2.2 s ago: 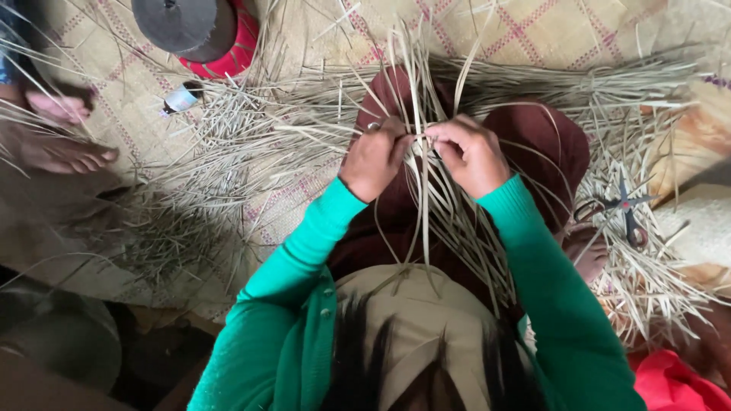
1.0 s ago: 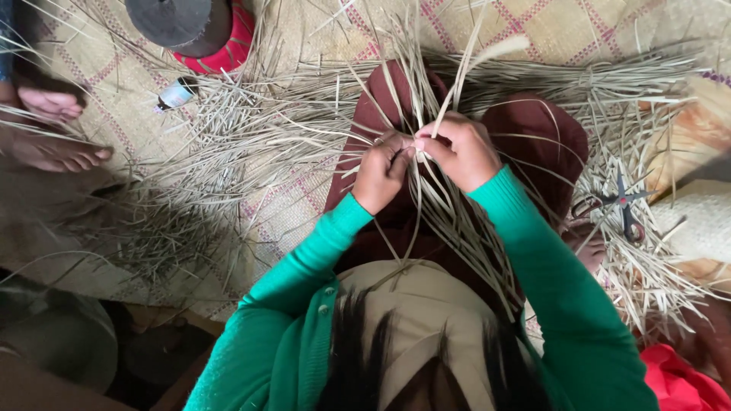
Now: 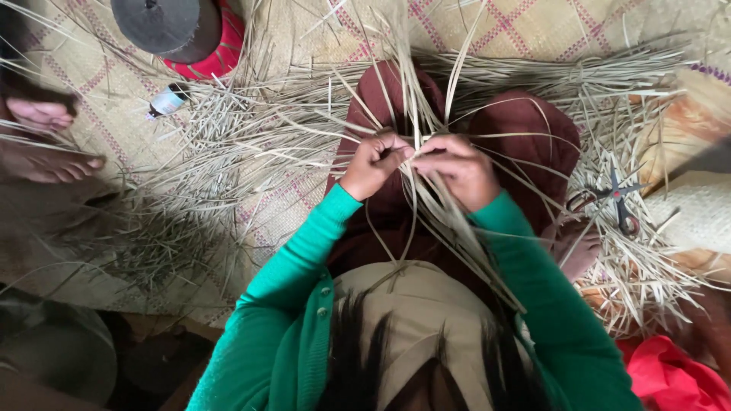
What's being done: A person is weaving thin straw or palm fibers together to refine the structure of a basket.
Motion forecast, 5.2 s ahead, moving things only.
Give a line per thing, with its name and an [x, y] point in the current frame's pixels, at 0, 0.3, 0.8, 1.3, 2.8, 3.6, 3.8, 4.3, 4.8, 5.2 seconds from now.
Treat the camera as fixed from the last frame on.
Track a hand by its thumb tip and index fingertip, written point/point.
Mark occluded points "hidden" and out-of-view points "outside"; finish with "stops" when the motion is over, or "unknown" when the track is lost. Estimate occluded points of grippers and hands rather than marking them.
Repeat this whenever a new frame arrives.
partly woven straw piece: [409, 160] [409, 157] [421, 153] [411, 148] [413, 143] [413, 132] [416, 133] [418, 146] [429, 132] [422, 143]
left hand: [409, 153]/[412, 156] [406, 145]/[410, 150] [416, 157]/[412, 159] [414, 154]/[407, 154] [412, 141]/[409, 147] [406, 133]/[405, 141] [405, 129]/[403, 140] [421, 151]/[410, 150] [428, 140]/[422, 132] [431, 137]/[428, 127]
right hand: [417, 167]/[413, 165] [413, 158]/[408, 157] [420, 138]/[423, 134] [412, 135]/[423, 129] [421, 123]/[421, 122] [415, 137]/[430, 140] [406, 158]/[408, 155] [428, 146]/[424, 142] [437, 139]/[438, 134] [421, 135]/[423, 133]

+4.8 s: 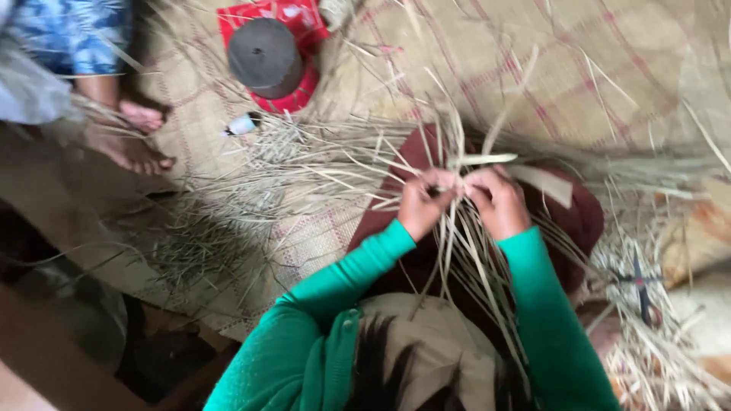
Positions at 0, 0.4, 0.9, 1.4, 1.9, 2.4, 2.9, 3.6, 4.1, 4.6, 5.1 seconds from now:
partly woven straw piece: [460, 183] [454, 191] [456, 190] [460, 186] [460, 190] [454, 207] [450, 210] [453, 208] [454, 210] [453, 204] [452, 202]
left hand: [459, 190]/[455, 182] [462, 187]/[461, 179] [443, 181]/[441, 171] [461, 186]/[452, 168] [452, 185]/[448, 177] [450, 198]/[438, 192] [446, 208]/[447, 207] [446, 206]/[448, 209] [450, 206]/[452, 210] [451, 206]/[449, 209] [462, 216]/[458, 214]
right hand: [467, 191]/[469, 186] [455, 183]/[457, 182] [463, 190]/[467, 180] [461, 198]/[467, 186] [468, 187]/[459, 181] [469, 208]/[460, 197] [454, 211]/[451, 208] [457, 205]/[457, 207] [465, 212]/[457, 207] [463, 193]/[459, 177] [453, 190]/[455, 187]

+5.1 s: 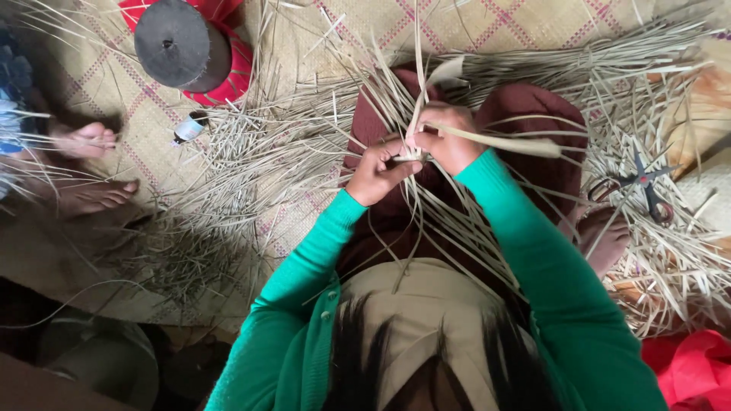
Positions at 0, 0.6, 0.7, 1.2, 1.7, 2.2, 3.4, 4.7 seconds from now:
partly woven straw piece: [411, 153] [413, 148] [413, 149] [413, 149] [413, 137] [419, 139] [423, 142] [431, 145]
left hand: [423, 166]/[418, 165] [409, 149]/[410, 162] [411, 151]/[411, 154] [420, 154]/[419, 158] [399, 134]/[408, 135] [411, 120]/[410, 135] [411, 161]/[404, 152] [423, 139]/[421, 143]
right hand: [412, 139]/[412, 136] [422, 166]/[417, 172] [424, 161]/[417, 169] [408, 140]/[418, 141] [425, 110]/[446, 93] [402, 175]/[444, 129] [420, 165]/[440, 164] [441, 146]/[447, 142]

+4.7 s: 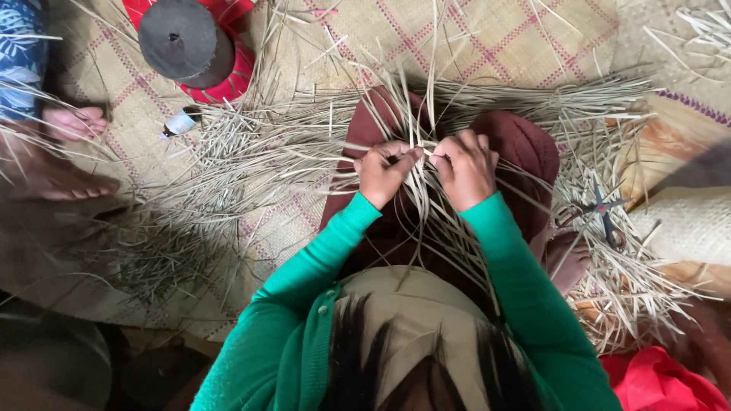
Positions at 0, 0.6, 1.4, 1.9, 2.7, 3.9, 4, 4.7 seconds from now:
partly woven straw piece: [425, 160] [428, 147] [413, 159] [412, 166] [413, 171] [419, 170] [420, 171] [410, 168]
left hand: [418, 153]/[416, 157] [423, 168]/[417, 151] [421, 196]/[418, 195] [402, 164]/[397, 163] [406, 169]/[408, 169] [416, 174]/[414, 176] [419, 176]/[414, 180] [411, 170]/[410, 161]
right hand: [433, 162]/[439, 158] [383, 178]/[383, 187] [417, 154]/[419, 147] [419, 163]/[426, 154] [413, 163]/[415, 157] [427, 156]/[427, 152] [422, 162]/[424, 160] [416, 184]/[408, 183]

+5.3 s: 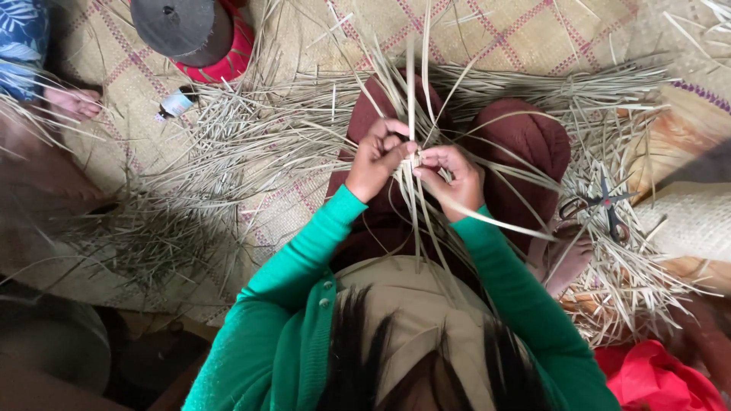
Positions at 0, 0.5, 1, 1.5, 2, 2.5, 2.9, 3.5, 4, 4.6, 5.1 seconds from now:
partly woven straw piece: [411, 162] [400, 161] [408, 159] [404, 157] [412, 165] [410, 169] [412, 172] [422, 162] [418, 164] [420, 164] [424, 170]
left hand: [413, 144]/[408, 129] [247, 80]/[238, 63] [408, 155]/[397, 147] [399, 156]/[387, 133] [404, 159]/[408, 157] [402, 161]/[408, 161] [409, 165]/[410, 167] [416, 160]/[419, 163] [417, 160]/[417, 155] [408, 155]/[414, 161] [426, 164]/[421, 172]
right hand: [411, 170]/[421, 155] [418, 168]/[409, 141] [412, 166]/[410, 142] [414, 161]/[403, 146] [415, 158]/[416, 156] [415, 174]/[411, 174] [424, 169]/[414, 169] [426, 153]/[436, 148] [419, 171]/[419, 171] [441, 162]/[435, 162] [440, 159]/[455, 157]

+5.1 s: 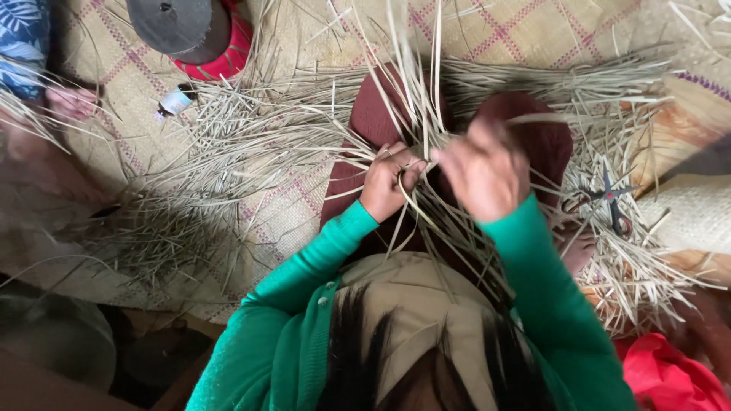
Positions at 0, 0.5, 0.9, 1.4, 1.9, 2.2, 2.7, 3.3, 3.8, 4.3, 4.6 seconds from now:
partly woven straw piece: [424, 169] [423, 167] [414, 168] [424, 155] [429, 141] [434, 139] [440, 142] [540, 43] [606, 16] [682, 10] outside
left hand: [426, 163]/[421, 171] [422, 161]/[421, 161] [330, 114]/[346, 116] [382, 170]/[425, 127] [394, 162]/[456, 94] [403, 163]/[458, 91] [403, 158]/[467, 107] [464, 140]/[477, 115] [561, 95]/outside [573, 218]/[617, 184] [444, 163]/[450, 127]
right hand: [440, 158]/[455, 156] [414, 178]/[458, 130] [421, 192]/[464, 127] [420, 175]/[462, 124] [419, 177]/[471, 117] [417, 176]/[487, 118] [411, 196]/[457, 137] [512, 95]/[518, 87] [562, 69]/[566, 69] [616, 73]/[621, 79] [679, 110]/[692, 130]

